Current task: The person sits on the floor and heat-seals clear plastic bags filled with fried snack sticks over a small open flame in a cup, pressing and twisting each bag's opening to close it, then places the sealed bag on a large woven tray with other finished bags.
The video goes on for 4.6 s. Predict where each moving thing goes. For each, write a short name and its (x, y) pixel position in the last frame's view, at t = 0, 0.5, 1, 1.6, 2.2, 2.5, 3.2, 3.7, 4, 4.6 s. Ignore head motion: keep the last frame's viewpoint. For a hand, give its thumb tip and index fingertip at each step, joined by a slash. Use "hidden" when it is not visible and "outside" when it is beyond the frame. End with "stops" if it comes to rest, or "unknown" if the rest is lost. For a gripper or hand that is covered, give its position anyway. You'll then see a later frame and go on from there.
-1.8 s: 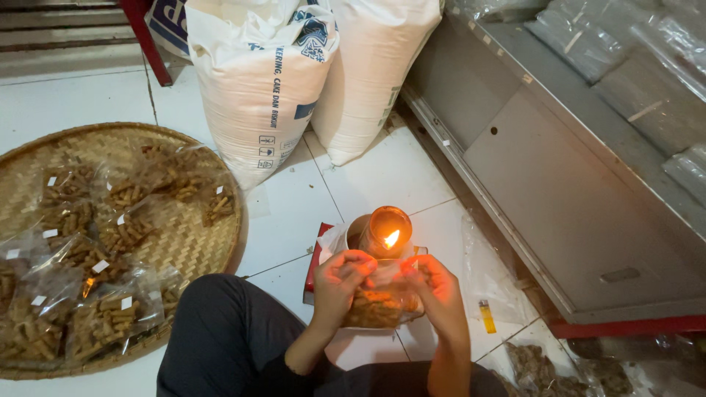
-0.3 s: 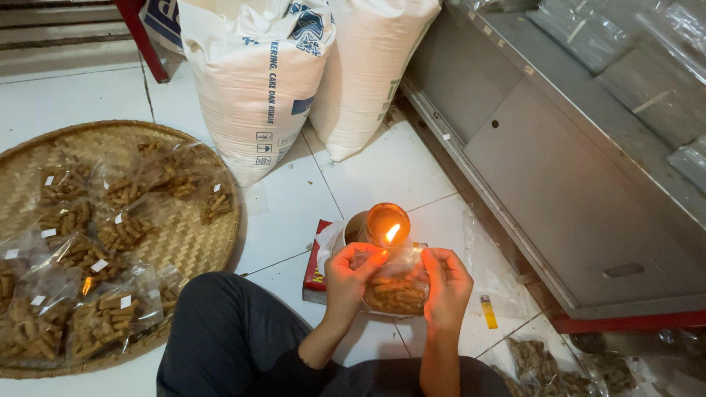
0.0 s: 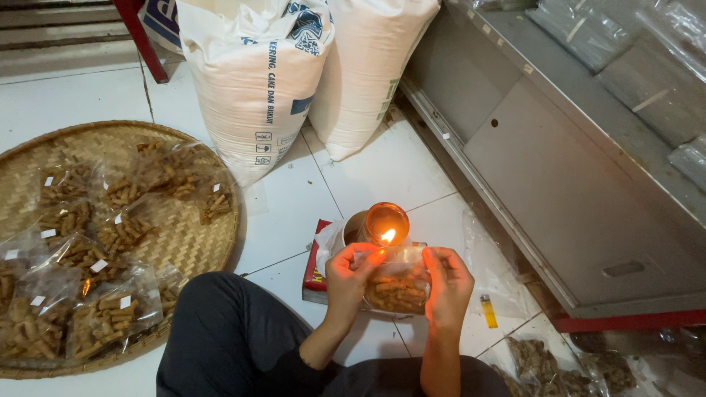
clear plastic bag of snack sticks: (396, 288) (400, 287) (404, 285) (407, 284) (410, 283) (408, 284) (409, 283) (406, 283) (403, 283) (394, 304)
left hand: (378, 254)/(379, 253) (378, 256)/(378, 254) (380, 256)/(379, 254) (380, 257)/(380, 256) (381, 260)/(381, 256) (382, 263)/(381, 259) (380, 264)/(382, 260) (377, 262)/(376, 259) (374, 263)/(373, 258) (389, 300)/(388, 292)
right hand: (430, 252)/(424, 252) (436, 252)/(431, 252) (442, 255)/(439, 256) (451, 257)/(447, 257) (460, 259)/(453, 261) (463, 261)/(456, 264) (465, 263)/(459, 265) (459, 263)/(453, 265) (456, 264)/(448, 265) (401, 294)/(405, 288)

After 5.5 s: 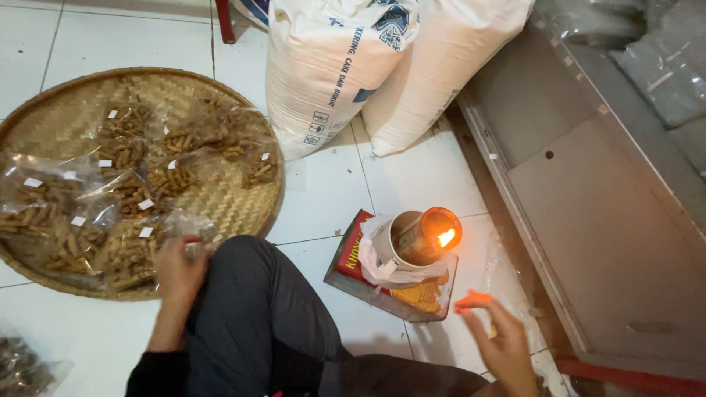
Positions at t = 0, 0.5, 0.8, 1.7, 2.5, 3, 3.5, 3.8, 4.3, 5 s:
clear plastic bag of snack sticks: (190, 234) (212, 197) stops
clear plastic bag of snack sticks: (260, 170) (260, 170) (270, 168) (395, 304) (388, 322) (389, 328) (397, 309) (409, 299) (392, 299) (398, 287)
left hand: (209, 242)/(197, 237) (303, 203)/(302, 165) (299, 171)/(291, 143) (381, 297)/(343, 214) (395, 295)/(406, 287) (376, 277)/(397, 289) (405, 281)/(387, 277) (403, 277)/(382, 280) (400, 272)/(403, 263) (405, 254)/(404, 254)
right hand: (463, 313)/(461, 305) (430, 324)/(429, 306) (426, 315)/(423, 299) (371, 306)/(388, 273) (435, 294)/(418, 292) (450, 310)/(438, 307) (443, 296)/(429, 288) (434, 290)/(427, 274) (416, 273)/(415, 268) (419, 263)/(422, 260)

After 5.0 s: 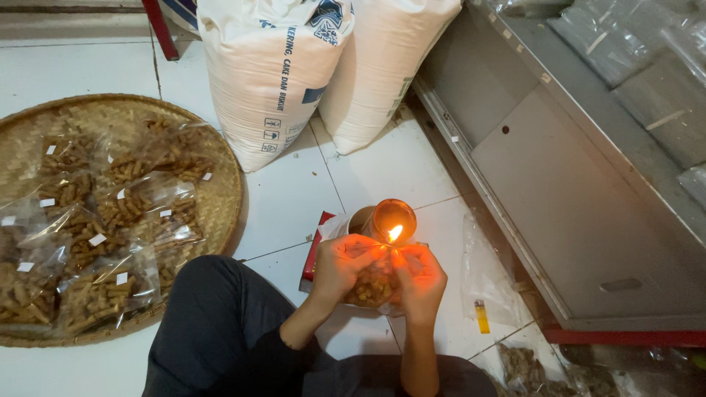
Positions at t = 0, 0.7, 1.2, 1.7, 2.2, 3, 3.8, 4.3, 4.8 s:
clear plastic bag of snack sticks: (372, 283) (372, 284) (369, 286) (367, 287) (365, 288) (363, 290) (358, 289) stops
left hand: (379, 249)/(379, 249) (375, 247)/(377, 247) (372, 249)/(375, 248) (369, 253)/(372, 252) (365, 256)/(368, 253) (362, 263)/(365, 258) (353, 263)/(355, 261) (348, 265)/(350, 261) (344, 266)/(345, 261)

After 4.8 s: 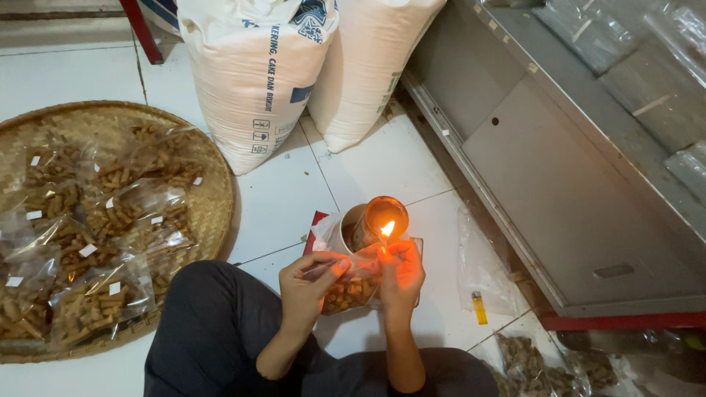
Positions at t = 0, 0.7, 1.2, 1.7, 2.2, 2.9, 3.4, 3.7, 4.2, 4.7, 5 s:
clear plastic bag of snack sticks: (350, 288) (376, 292) (378, 288) (388, 282) (393, 281) (396, 283) (398, 287) (398, 287) (401, 289) stops
left hand: (340, 265)/(341, 260) (360, 280)/(358, 274) (373, 251)/(374, 249) (376, 246)/(372, 246) (377, 247)/(375, 247) stops
right hand: (382, 249)/(385, 249) (408, 275)/(408, 270) (405, 265)/(398, 266) (418, 254)/(409, 259) (424, 256)/(414, 261) (429, 263)/(420, 264) (435, 269)/(426, 267) (437, 270)/(427, 268) (440, 274)/(431, 273) (446, 281)/(436, 278) (447, 282)/(438, 279)

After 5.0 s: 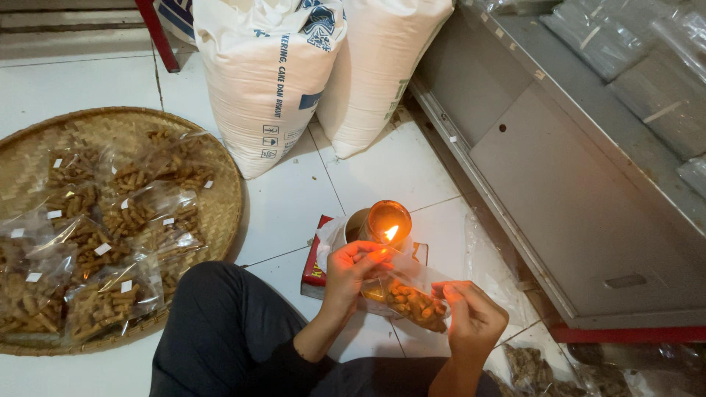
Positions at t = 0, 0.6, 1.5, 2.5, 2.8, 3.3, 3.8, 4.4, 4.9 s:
clear plastic bag of snack sticks: (407, 297) (405, 301) (403, 293) (130, 281) (138, 322) (126, 350) (107, 395) stops
clear plastic bag of snack sticks: (132, 215) (132, 215) (132, 215) (132, 215) (132, 215) (139, 217) (304, 301) (362, 278) (375, 315)
left hand: (379, 252)/(384, 249) (377, 251)/(382, 250) (389, 272)/(394, 270) (132, 273)/(127, 275) (214, 233)/(205, 231) (163, 194)/(158, 192) (284, 252)/(288, 248) (380, 311)/(355, 232) (389, 309)/(370, 293)
right hand: (453, 290)/(444, 287) (451, 296)/(442, 294) (458, 300)/(460, 280) (384, 301)/(383, 291) (349, 324)/(353, 318) (338, 328)/(340, 315) (333, 329)/(347, 262) (373, 313)/(384, 257) (418, 295)/(405, 278)

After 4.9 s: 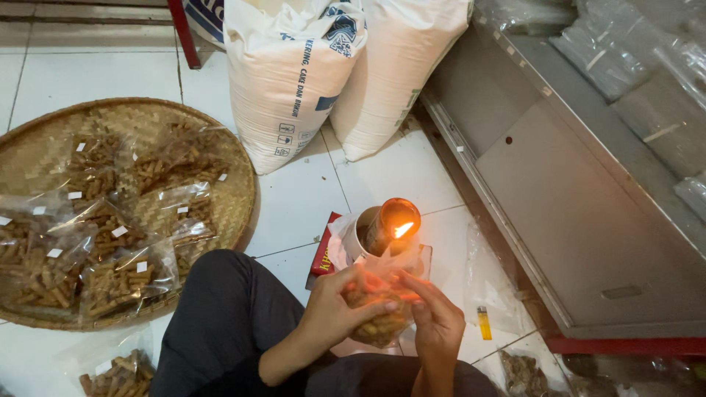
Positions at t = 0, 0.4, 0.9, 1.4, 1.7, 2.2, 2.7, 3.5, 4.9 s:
clear plastic bag of snack sticks: (378, 309) (377, 313) (378, 329) (380, 329) (374, 322) (374, 313) (377, 297) (376, 289) (371, 284)
left hand: (391, 308)/(372, 291) (368, 277)/(374, 283) (361, 272)/(379, 270) (355, 273)/(364, 275) (387, 275)/(386, 259) (383, 267)/(383, 262) (386, 267)/(384, 259) (383, 252)/(383, 249) (374, 256)/(375, 251)
right hand: (419, 296)/(407, 280) (436, 283)/(418, 280) (440, 291)/(437, 281) (442, 293)/(433, 290) (430, 287)/(421, 283) (431, 280)/(416, 273) (402, 271)/(400, 264) (403, 260)/(407, 257) (398, 258)/(405, 254)

